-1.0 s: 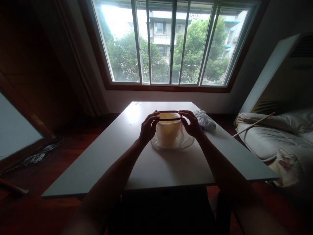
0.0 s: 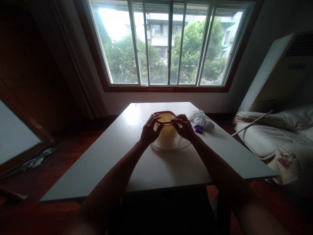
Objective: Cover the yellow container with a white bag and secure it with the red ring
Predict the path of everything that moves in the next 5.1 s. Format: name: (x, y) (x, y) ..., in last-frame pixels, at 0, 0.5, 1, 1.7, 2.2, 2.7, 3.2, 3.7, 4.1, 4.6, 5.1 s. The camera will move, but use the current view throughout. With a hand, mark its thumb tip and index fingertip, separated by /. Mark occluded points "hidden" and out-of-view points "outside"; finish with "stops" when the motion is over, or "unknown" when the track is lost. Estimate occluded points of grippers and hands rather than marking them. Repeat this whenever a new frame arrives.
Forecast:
yellow plastic container: (167, 131) (167, 131) (167, 131) (167, 127) (188, 118) (191, 115) stops
red ring: (165, 117) (165, 118) (166, 120) (168, 116) (190, 110) (192, 107) stops
white plastic bag: (170, 139) (170, 139) (170, 139) (171, 135) (189, 126) (193, 121) stops
left hand: (163, 125)/(162, 118) (163, 125)/(162, 123) (160, 122)/(160, 124) (157, 124)/(153, 116) (162, 135)/(160, 130) (163, 137)/(162, 132) (159, 135)/(156, 137) (157, 136)/(156, 139) (161, 134)/(155, 124) (160, 136)/(155, 131) (160, 136)/(155, 131)
right hand: (173, 124)/(170, 121) (176, 121)/(173, 120) (178, 119)/(175, 120) (174, 125)/(174, 120) (189, 115)/(189, 114) (188, 116)/(191, 108) (168, 133)/(170, 134) (169, 134)/(172, 137) (169, 133)/(172, 125) (168, 135)/(172, 130) unknown

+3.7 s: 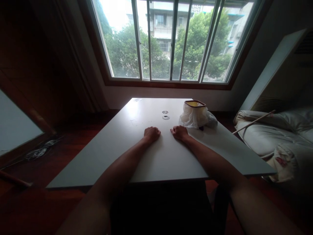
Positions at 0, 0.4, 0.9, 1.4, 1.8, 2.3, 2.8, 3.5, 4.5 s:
yellow plastic container: (195, 112) (195, 112) (195, 112) (195, 112) (195, 112) (194, 111) (191, 111) (166, 116) (166, 117)
red ring: (195, 104) (195, 104) (195, 104) (195, 104) (195, 104) (195, 104) (191, 105) (166, 114) (166, 116)
white plastic bag: (196, 117) (196, 117) (196, 117) (196, 117) (196, 117) (195, 117) (191, 120) (171, 124) (173, 122)
left hand: (159, 130)/(157, 134) (163, 129)/(157, 118) (162, 131)/(157, 126) (162, 131)/(157, 126) (162, 131)/(157, 126) (162, 131)/(157, 126) (163, 132)/(158, 124) (164, 125)/(160, 124) (164, 126)/(161, 125)
right hand: (171, 129)/(174, 132) (171, 129)/(174, 121) (170, 131)/(174, 125) unknown

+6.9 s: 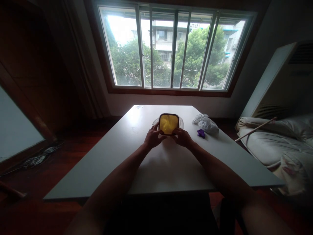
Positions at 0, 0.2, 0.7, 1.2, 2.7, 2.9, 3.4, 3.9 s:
yellow plastic container: (169, 125) (168, 123) (169, 123) (169, 123) (184, 126) (186, 126) (180, 127) (171, 126)
red ring: (169, 124) (168, 122) (169, 121) (169, 122) hidden hidden (132, 130) (132, 130)
white plastic bag: (172, 127) (174, 126) (175, 126) (175, 128) (180, 132) (180, 132) (176, 130) (173, 123)
right hand: (172, 136)/(171, 134) (171, 134)/(171, 133) (171, 134)/(173, 131) (171, 134)/(174, 130) (193, 122)/(192, 121) (192, 121)/(191, 121) (184, 123)/(185, 117) (185, 129)/(187, 132)

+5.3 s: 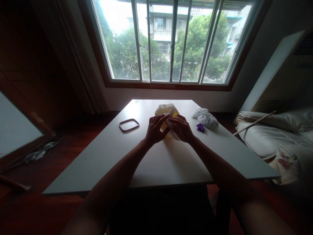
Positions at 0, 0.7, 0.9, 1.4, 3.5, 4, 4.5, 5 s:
white plastic bag: (168, 118) (164, 119) (166, 120) (157, 113) hidden hidden (124, 120) (123, 122)
left hand: (169, 127)/(169, 115) (166, 123)/(165, 123) (165, 123)/(165, 123) (145, 112)/(144, 113) unknown
right hand: (173, 127)/(167, 120) (177, 119)/(175, 116) (176, 120)/(174, 121) (178, 119)/(175, 119) (177, 121)/(177, 113) (178, 121)/(176, 115) (178, 121)/(176, 115) (175, 124)/(173, 117)

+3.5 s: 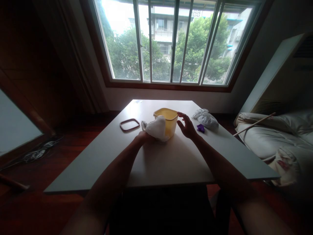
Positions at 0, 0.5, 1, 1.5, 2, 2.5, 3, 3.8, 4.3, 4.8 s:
white plastic bag: (206, 118) (206, 118) (206, 118) (206, 118) (206, 118) (205, 118) (206, 119) (191, 115) (187, 110) (181, 128)
right hand: (178, 121)/(177, 113) (179, 121)/(177, 115) (179, 121)/(177, 116) (175, 124)/(174, 117) (189, 116)/(188, 112) (204, 124)/(212, 121) (206, 122)/(211, 120) (198, 122)/(199, 118) (200, 113)/(201, 112) (193, 123)/(191, 122)

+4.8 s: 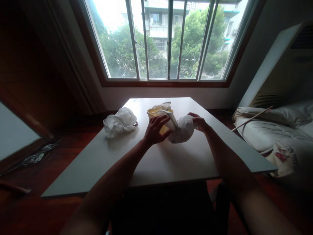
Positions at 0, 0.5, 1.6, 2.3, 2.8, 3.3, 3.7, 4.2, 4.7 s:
white plastic bag: (178, 126) (170, 131) (169, 133) (169, 133) (167, 130) stops
left hand: (172, 132)/(169, 119) (173, 137)/(168, 139) unknown
right hand: (191, 120)/(189, 119) (182, 126)/(179, 125) (176, 131)/(176, 132) (176, 131)/(175, 132) (176, 128)/(174, 129) (172, 127)/(173, 128) (173, 126)/(174, 128) (170, 128)/(173, 127) (172, 125)/(174, 127)

